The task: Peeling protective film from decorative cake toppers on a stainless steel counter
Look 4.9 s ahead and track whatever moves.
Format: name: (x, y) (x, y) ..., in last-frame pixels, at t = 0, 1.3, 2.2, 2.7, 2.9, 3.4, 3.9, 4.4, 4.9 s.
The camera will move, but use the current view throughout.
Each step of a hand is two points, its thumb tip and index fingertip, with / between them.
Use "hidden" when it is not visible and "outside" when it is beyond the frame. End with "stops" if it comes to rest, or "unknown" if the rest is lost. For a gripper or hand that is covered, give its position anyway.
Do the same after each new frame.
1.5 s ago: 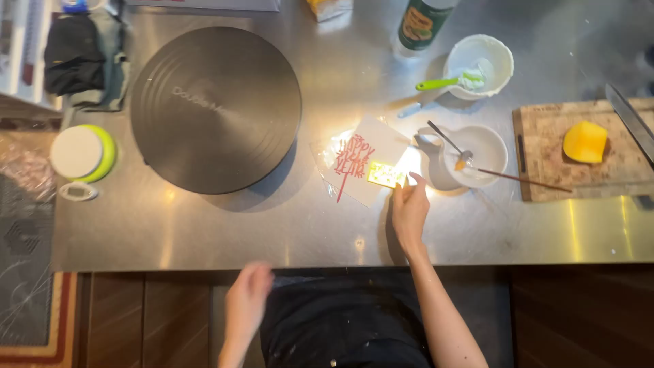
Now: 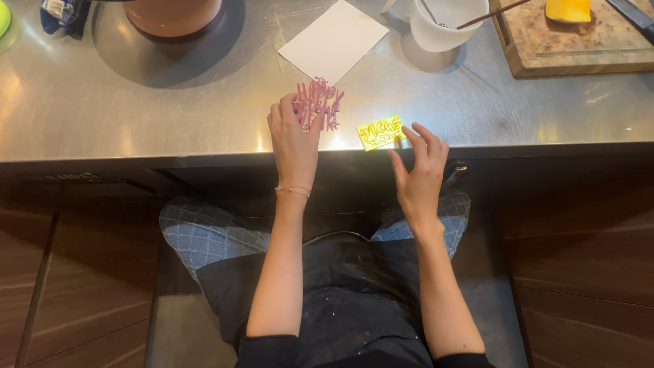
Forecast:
red Happy New Year cake topper: (318, 105) (336, 107) (335, 96) (357, 105) (348, 104) (342, 108) (368, 107) (375, 107) (377, 106)
gold rectangular cake decoration: (381, 133) (384, 160) (418, 114) (410, 116) (408, 116) (403, 131) (376, 130) stops
left hand: (323, 115)/(297, 96) (370, 165)/(369, 152) (336, 141)/(332, 152) (355, 171)/(354, 164) (350, 168)/(349, 161) (350, 168)/(347, 163) (362, 175)/(361, 170) (365, 178)/(365, 171) (367, 178)/(367, 172)
right hand: (391, 150)/(404, 129) (404, 173)/(399, 175) (440, 117)/(452, 107) (425, 124)/(441, 108) (416, 134)/(430, 115) (420, 140)/(428, 133) (398, 135)/(406, 123) (397, 129)/(406, 121) (396, 127)/(407, 120)

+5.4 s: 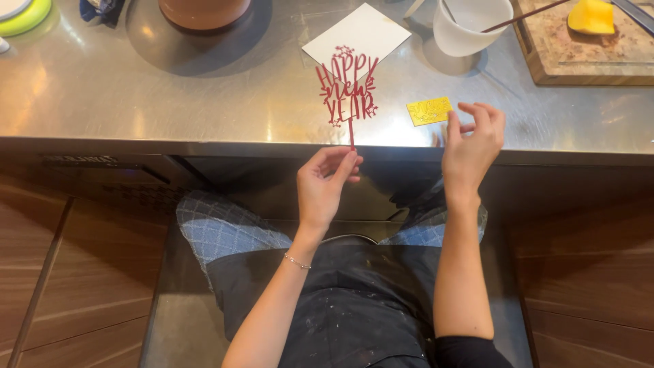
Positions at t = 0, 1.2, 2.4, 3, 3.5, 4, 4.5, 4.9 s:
red Happy New Year cake topper: (347, 88) (318, 99) (330, 100) (360, 101) (314, 121) (316, 134) (328, 130) (357, 125)
left hand: (357, 154)/(355, 150) (368, 158)/(366, 157) (376, 164)/(376, 160) (378, 174)/(379, 169) (366, 166)/(373, 167) (377, 176)/(385, 174) (359, 147)/(344, 135) (359, 144)/(353, 144)
right hand: (456, 112)/(463, 105) (369, 169)/(370, 168) (376, 178)/(375, 177) (376, 175)/(378, 181) (382, 165)/(378, 167) (386, 168)/(386, 172) (405, 165)/(405, 175) (405, 168)/(383, 144)

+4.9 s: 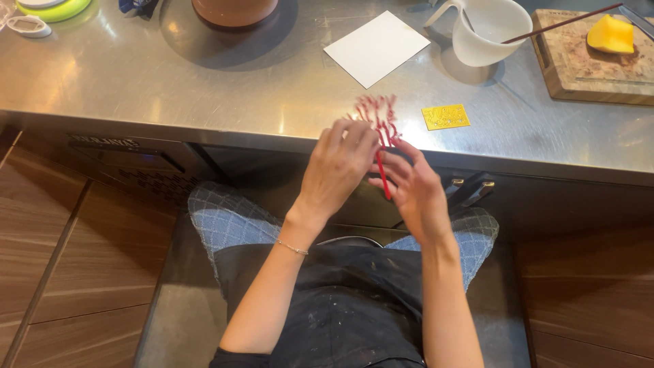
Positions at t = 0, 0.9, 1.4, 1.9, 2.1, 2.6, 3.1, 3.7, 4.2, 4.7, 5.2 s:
red Happy New Year cake topper: (374, 123) (380, 135) (381, 140) (397, 95) (399, 83) (398, 67) (317, 63) (326, 63) (317, 93) (315, 99) (324, 78)
clear pinkish protective film: hidden hidden (353, 136) (320, 84) (311, 75) stops
left hand: (374, 141)/(369, 140) (377, 138)/(380, 137) (339, 123)/(346, 122) (325, 73)/(311, 46) (293, 56)/(301, 46) (387, 138)/(385, 123) (361, 118)/(355, 112) (370, 125)/(362, 117) (368, 134)/(371, 117) (322, 107)/(327, 111) (337, 113)/(332, 110)
right hand: (418, 166)/(397, 143) (384, 153)/(385, 147) (385, 144)/(388, 147) (401, 97)/(408, 96) (404, 88)/(410, 86) (392, 88)/(409, 82) (366, 138)/(364, 138) (368, 139)/(367, 143) (375, 133)/(375, 139) (400, 126)/(396, 136) (370, 148)/(382, 130)

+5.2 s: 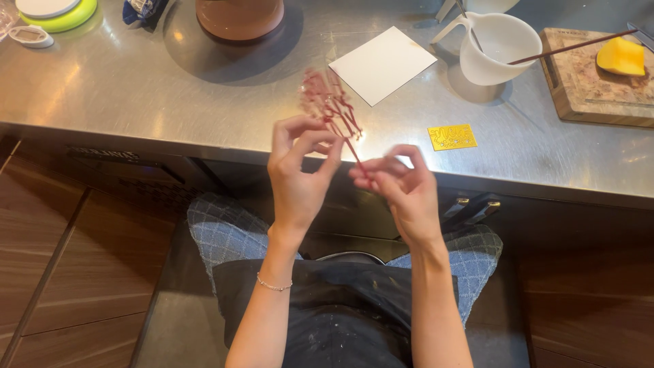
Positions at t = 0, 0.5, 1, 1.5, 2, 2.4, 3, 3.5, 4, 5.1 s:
red Happy New Year cake topper: (329, 103) (370, 129) (355, 142) (360, 145) (362, 153) (379, 144) (409, 137) (366, 140) (347, 142) (354, 142)
clear pinkish protective film: hidden hidden (331, 152) (352, 142) (343, 148) (294, 112) (306, 77) stops
left hand: (342, 140)/(336, 137) (370, 162)/(370, 168) (311, 130)/(308, 142) (365, 146)/(373, 139) (335, 118)/(334, 117) (279, 90)/(283, 92) (321, 90)/(299, 53) (363, 163)/(368, 147) (379, 162)/(368, 150) (382, 170)/(370, 158)
right hand: (375, 175)/(387, 156) (373, 166)/(375, 152) (372, 166)/(372, 156) (375, 169)/(378, 156) (377, 162)/(377, 162) (397, 155)/(396, 157) (425, 152)/(426, 156) (387, 169)/(385, 163) (382, 167)/(382, 163) (375, 168)/(380, 166)

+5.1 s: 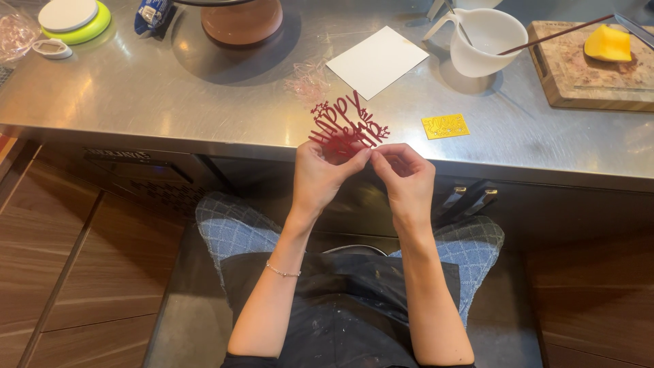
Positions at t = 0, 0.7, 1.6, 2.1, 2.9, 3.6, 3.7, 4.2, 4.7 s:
red Happy New Year cake topper: (346, 128) (349, 141) (336, 78) (351, 81) (367, 102) (350, 122) stops
gold rectangular cake decoration: (446, 126) (446, 126) (446, 126) (446, 126) (446, 126) (422, 149) (415, 141) (401, 117) (412, 121)
left hand: (374, 153)/(363, 143) (371, 163)/(364, 154) (328, 77)/(342, 98) (356, 102)/(355, 99) (351, 118)/(342, 101) (405, 147)/(405, 137) (398, 143)/(396, 132) (369, 133)/(365, 128) (375, 153)/(375, 146)
right hand: (367, 152)/(373, 151) (361, 160)/(366, 156) (401, 61)/(374, 78) (378, 96)/(378, 94) (402, 114)/(404, 113) (416, 159)/(409, 159) (405, 158)/(399, 153) (389, 139)/(414, 114) (393, 141)/(397, 134)

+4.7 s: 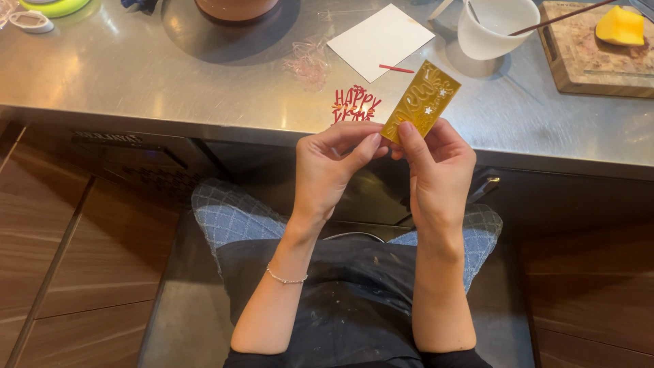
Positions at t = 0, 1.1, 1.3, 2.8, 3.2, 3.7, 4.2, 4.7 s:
gold rectangular cake decoration: (420, 103) (411, 108) (408, 111) (368, 112) (356, 117) (359, 120) (371, 124) (388, 120)
clear protective film: hidden hidden hidden hidden hidden (343, 125) (336, 114) (281, 93)
left hand: (381, 136)/(381, 128) (369, 136)/(366, 131) (369, 138)/(364, 134) (371, 135)/(375, 127) (349, 118)/(348, 121) (378, 128)/(348, 117) (324, 102)/(324, 111) (268, 77)/(267, 82)
right hand: (400, 123)/(405, 116) (381, 125)/(393, 120) (378, 128)/(390, 122) (376, 136)/(373, 116) (367, 135)/(364, 119) (375, 137)/(374, 121) (390, 124)/(386, 125) (407, 121)/(403, 122)

